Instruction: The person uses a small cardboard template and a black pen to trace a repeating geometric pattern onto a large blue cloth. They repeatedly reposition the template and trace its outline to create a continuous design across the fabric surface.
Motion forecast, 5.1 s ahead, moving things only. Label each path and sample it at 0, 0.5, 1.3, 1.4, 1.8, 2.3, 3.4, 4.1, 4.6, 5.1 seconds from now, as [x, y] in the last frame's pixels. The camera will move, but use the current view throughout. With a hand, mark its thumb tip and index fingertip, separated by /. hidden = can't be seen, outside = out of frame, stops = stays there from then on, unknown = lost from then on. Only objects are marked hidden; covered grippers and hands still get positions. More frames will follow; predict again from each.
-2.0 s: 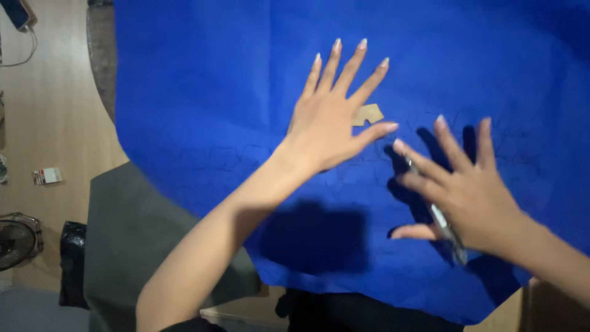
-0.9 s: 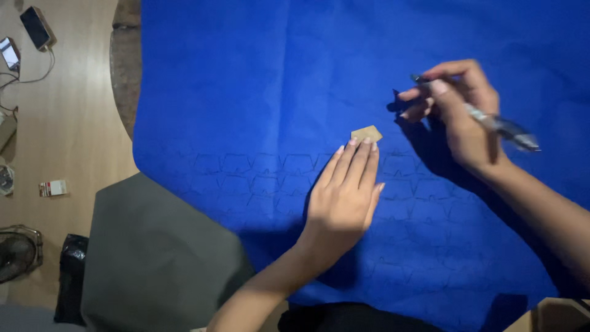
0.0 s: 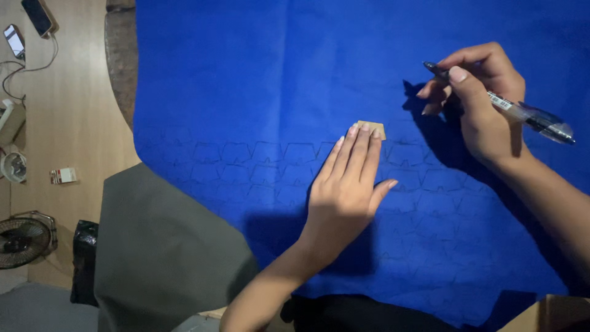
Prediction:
black pen: [501, 103] [502, 100] [469, 117] [469, 114] [462, 119] [465, 116] [437, 96] [440, 98] [456, 107] [447, 117]
left hand: [396, 177]/[378, 136] [391, 176]/[371, 135] [391, 175]/[371, 134] [389, 172]/[373, 132] [389, 170]/[374, 133] [375, 167]/[373, 133] [402, 170]/[378, 138] [410, 176]/[378, 136] [408, 174]/[377, 141] [404, 175]/[387, 141]
right hand: [452, 69]/[445, 65] [447, 67]/[440, 57] [392, 111]/[436, 129] [394, 105]/[437, 125] [390, 106]/[432, 128] [391, 106]/[434, 127] [368, 101]/[408, 114] [365, 107]/[398, 121] [380, 117]/[424, 121] [374, 128]/[411, 138]

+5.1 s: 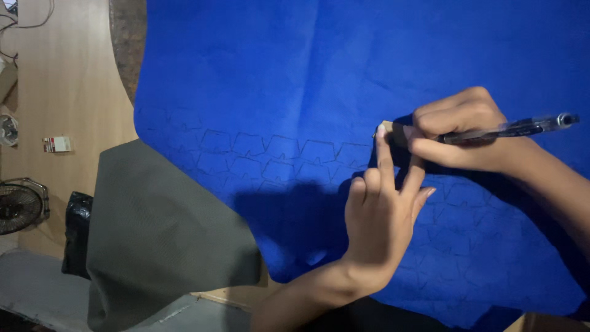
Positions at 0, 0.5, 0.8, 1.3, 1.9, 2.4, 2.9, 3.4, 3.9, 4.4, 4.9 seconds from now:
black pen: [496, 132] [500, 128] [526, 93] [540, 114] [537, 123] [529, 128] [502, 172] [490, 175] [503, 165] [484, 158] [479, 161]
left hand: [426, 185]/[416, 148] [429, 188]/[410, 153] [417, 194]/[411, 150] [399, 144]/[389, 135] [400, 135]/[400, 127] [401, 139]/[398, 127] [400, 139]/[379, 104] [399, 139]/[380, 109] [400, 137]/[384, 127] [400, 133]/[382, 129] [398, 131]/[382, 130]
right hand: [406, 134]/[449, 150] [409, 133]/[454, 144] [448, 74]/[472, 90] [491, 80]/[513, 100] [471, 97]/[491, 117] [465, 98]/[487, 122] [415, 155]/[439, 166] [407, 161]/[437, 169] [424, 148]/[441, 162] [413, 135]/[432, 155] [405, 142]/[431, 160]

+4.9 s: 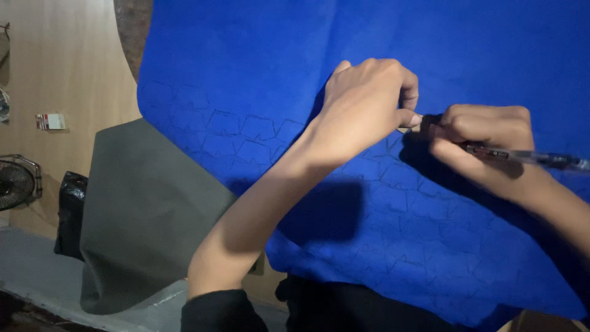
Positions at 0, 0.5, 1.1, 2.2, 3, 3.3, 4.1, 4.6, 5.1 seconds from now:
small cardboard template: [412, 124] [414, 124] [413, 124] [409, 124] [406, 115] [402, 115] [407, 113] [416, 124] [410, 122]
black pen: [505, 154] [508, 157] [504, 164] [523, 111] [486, 121] [482, 130] [484, 110] [503, 96] [531, 69]
left hand: [417, 121]/[402, 118] [416, 123]/[404, 117] [419, 122]/[403, 118] [440, 167]/[431, 146] [426, 173]/[441, 182] [431, 173]/[441, 178] [436, 169]/[440, 161] [433, 165]/[432, 153] [418, 161]/[428, 141]
right hand: [426, 132]/[453, 152] [424, 133]/[445, 154] [424, 130]/[447, 154] [433, 114]/[467, 115] [403, 124]/[439, 138] [403, 125]/[433, 142] [397, 110]/[446, 126] [416, 103]/[444, 121] [445, 91]/[480, 109]

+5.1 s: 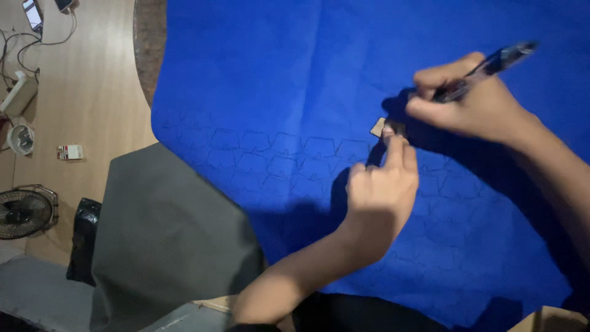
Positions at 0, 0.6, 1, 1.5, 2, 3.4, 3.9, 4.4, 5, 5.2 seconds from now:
small cardboard template: [384, 129] [360, 131] [334, 115] [343, 125] stops
black pen: [475, 77] [489, 71] [481, 75] [473, 78] [472, 79] [439, 118] [436, 119] [438, 119] [437, 121] [446, 107]
left hand: [395, 163]/[402, 145] [345, 150]/[353, 118] [331, 150]/[347, 114] [336, 166]/[356, 129] [334, 162]/[355, 133] [349, 163]/[358, 132] [342, 161]/[360, 133] [337, 166]/[355, 131] [346, 162]/[356, 131] [335, 155]/[355, 129]
right hand: [409, 101]/[439, 114] [425, 59]/[454, 80] [423, 61]/[452, 82] [421, 61]/[451, 85] [420, 63]/[451, 84] [370, 113]/[392, 132] [369, 113]/[391, 131] [370, 110]/[393, 131] [370, 115]/[398, 132] [375, 109]/[406, 127]

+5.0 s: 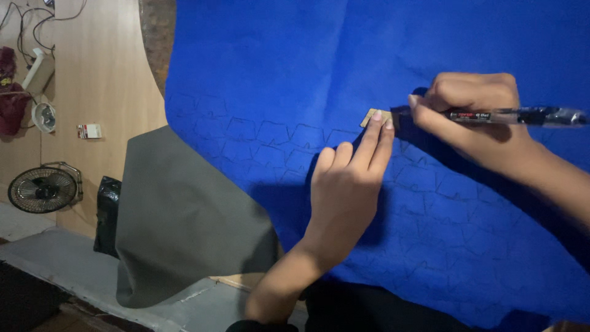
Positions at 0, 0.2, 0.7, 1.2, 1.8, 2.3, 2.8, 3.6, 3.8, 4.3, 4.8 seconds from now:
black pen: [491, 116] [505, 99] [467, 71] [452, 79] [432, 75] [424, 80] [474, 93] [470, 165] [448, 132] [437, 128] [463, 118]
left hand: [374, 158]/[387, 123] [363, 151]/[388, 121] [377, 149]/[390, 122] [380, 154]/[388, 125] [376, 164]/[376, 138] [378, 166]/[384, 148] [381, 163]/[379, 124] [376, 124]/[372, 91] [369, 117]/[366, 90] [360, 101]/[368, 95] [375, 126]/[367, 93]
right hand: [407, 105]/[440, 127] [413, 99]/[450, 121] [379, 86]/[414, 106] [375, 94]/[411, 106] [366, 104]/[404, 110] [356, 102]/[373, 114] [391, 70]/[412, 79] [373, 146]/[402, 147] [371, 121]/[408, 140] [364, 122]/[398, 135] [395, 100]/[432, 128]

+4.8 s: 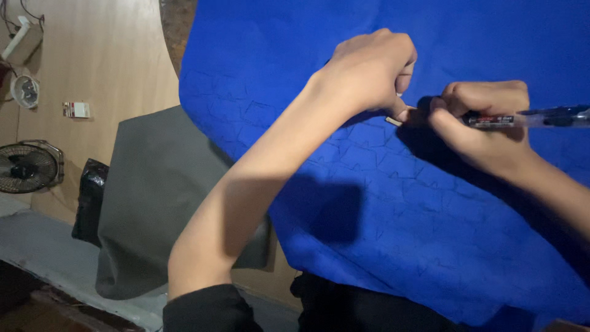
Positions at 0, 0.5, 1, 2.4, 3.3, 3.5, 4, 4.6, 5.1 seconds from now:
small cardboard template: [399, 117] [397, 117] [398, 117] hidden [384, 115] [385, 114] [384, 115] [380, 123] [404, 129]
black pen: [502, 120] [493, 144] [499, 141] [580, 64] [565, 112] [556, 145] [553, 145] [562, 121] [555, 112]
left hand: [398, 125]/[395, 91] [398, 123]/[394, 94] [399, 122]/[395, 94] [407, 120]/[416, 124] [433, 177]/[413, 125] [442, 178]/[411, 122] [442, 178]/[403, 121] [429, 176]/[399, 127] [403, 159]/[407, 126]
right hand: [430, 98]/[469, 128] [416, 112]/[454, 142] [422, 109]/[450, 142] [534, 26]/[559, 57] [476, 108]/[518, 101] [461, 139]/[513, 159] [460, 143]/[522, 153] [494, 104]/[541, 129] [503, 90]/[547, 112]

